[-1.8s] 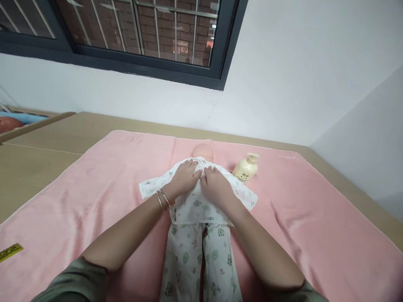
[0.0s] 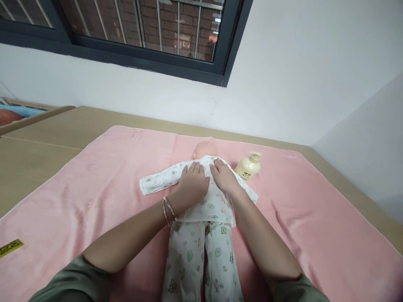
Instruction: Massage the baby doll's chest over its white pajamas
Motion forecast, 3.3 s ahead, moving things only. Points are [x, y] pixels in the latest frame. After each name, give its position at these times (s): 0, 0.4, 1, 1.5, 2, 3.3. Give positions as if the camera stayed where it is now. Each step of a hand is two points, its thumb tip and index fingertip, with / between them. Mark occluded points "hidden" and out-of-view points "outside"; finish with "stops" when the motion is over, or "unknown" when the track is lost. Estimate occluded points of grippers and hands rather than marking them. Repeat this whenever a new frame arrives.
left hand: [206, 175]/[203, 166] [199, 164]/[197, 165] [198, 163]/[195, 170] [196, 159]/[198, 155] [228, 150]/[228, 147] [225, 142]/[244, 138]
right hand: [211, 163]/[210, 162] [205, 176]/[203, 167] [206, 167]/[209, 153] [202, 170]/[203, 159] [236, 157]/[228, 145] [198, 206]/[209, 154]

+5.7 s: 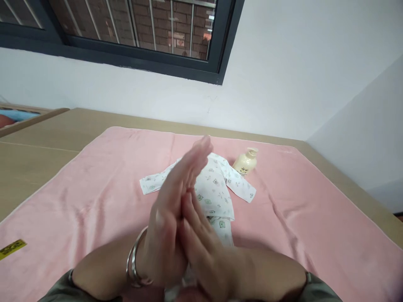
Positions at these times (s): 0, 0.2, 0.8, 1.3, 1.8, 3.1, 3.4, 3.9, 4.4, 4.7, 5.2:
left hand: [169, 185]/[200, 144] [173, 143]/[191, 131] [195, 156]/[200, 160] [195, 157]/[200, 157] [195, 157]/[200, 157] [203, 168]/[202, 160] [202, 165]/[200, 159] [201, 165]/[201, 170] [198, 162]/[198, 162] [202, 166]/[200, 161] [201, 164]/[197, 162]
right hand: [172, 291]/[188, 217] [187, 193]/[186, 160] [204, 164]/[202, 156] [204, 166]/[201, 157] [210, 162]/[207, 155] [209, 165]/[211, 158] [210, 167]/[209, 171] [209, 166]/[207, 168] [206, 164]/[211, 158] [206, 165]/[210, 156] [206, 167]/[206, 166]

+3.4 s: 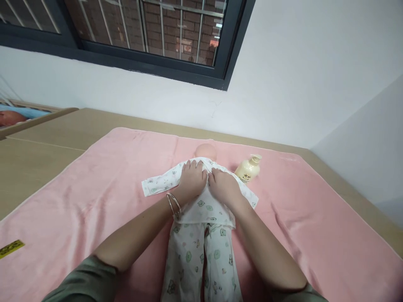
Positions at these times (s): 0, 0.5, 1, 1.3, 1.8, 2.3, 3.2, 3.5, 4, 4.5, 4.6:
left hand: [204, 170]/[202, 164] [203, 170]/[203, 175] [201, 166]/[200, 166] [204, 171]/[202, 166] [203, 169]/[199, 167] [202, 167]/[199, 169] [203, 167]/[201, 171] [203, 169]/[200, 170] [201, 168]/[200, 171] [203, 177]/[203, 177] [202, 176]/[202, 177]
right hand: [212, 172]/[210, 176] [211, 171]/[209, 173] [209, 169]/[213, 163] [208, 170]/[212, 161] [208, 172]/[207, 170] [209, 172]/[210, 173] [209, 176]/[210, 178] [212, 168]/[211, 171] [207, 174]/[208, 172] [209, 170]/[209, 163] [208, 172]/[209, 163]

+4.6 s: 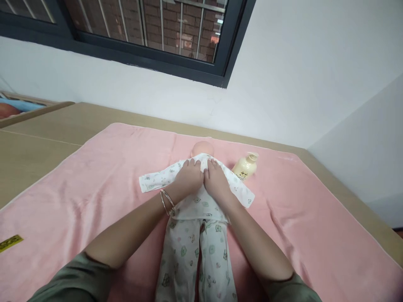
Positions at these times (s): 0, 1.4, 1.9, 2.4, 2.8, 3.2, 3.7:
left hand: [200, 173]/[200, 174] [198, 171]/[196, 169] [193, 161]/[191, 164] [196, 164]/[194, 167] [209, 174]/[205, 163] [237, 154]/[240, 150] [233, 149]/[244, 151]
right hand: [206, 169]/[207, 161] [209, 166]/[205, 157] [201, 168]/[203, 156] [203, 168]/[204, 157] [249, 156]/[239, 143] [258, 161]/[253, 147] [248, 162]/[245, 151]

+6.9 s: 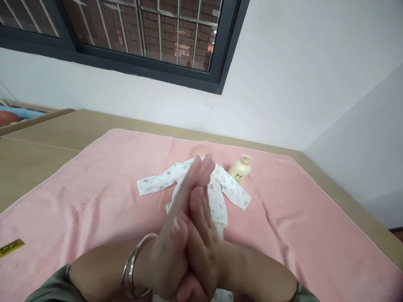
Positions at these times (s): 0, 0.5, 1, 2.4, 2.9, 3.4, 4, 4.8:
left hand: [177, 196]/[190, 151] [175, 142]/[171, 131] [195, 163]/[198, 160] [196, 165]/[196, 158] [197, 164]/[198, 159] [200, 168]/[201, 162] [198, 175]/[199, 167] unknown
right hand: [150, 286]/[164, 210] [193, 189]/[181, 176] [201, 168]/[200, 161] [197, 177]/[197, 166] [198, 179]/[197, 167] [205, 167]/[207, 161] [205, 168]/[207, 162] [205, 171]/[206, 167]

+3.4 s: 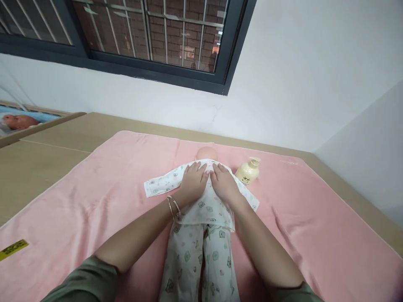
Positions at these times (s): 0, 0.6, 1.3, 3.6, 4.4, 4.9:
right hand: [212, 170]/[213, 164] [212, 171]/[213, 165] [212, 174]/[212, 170] [205, 178]/[206, 168] [210, 170]/[211, 162] [210, 172]/[210, 166]

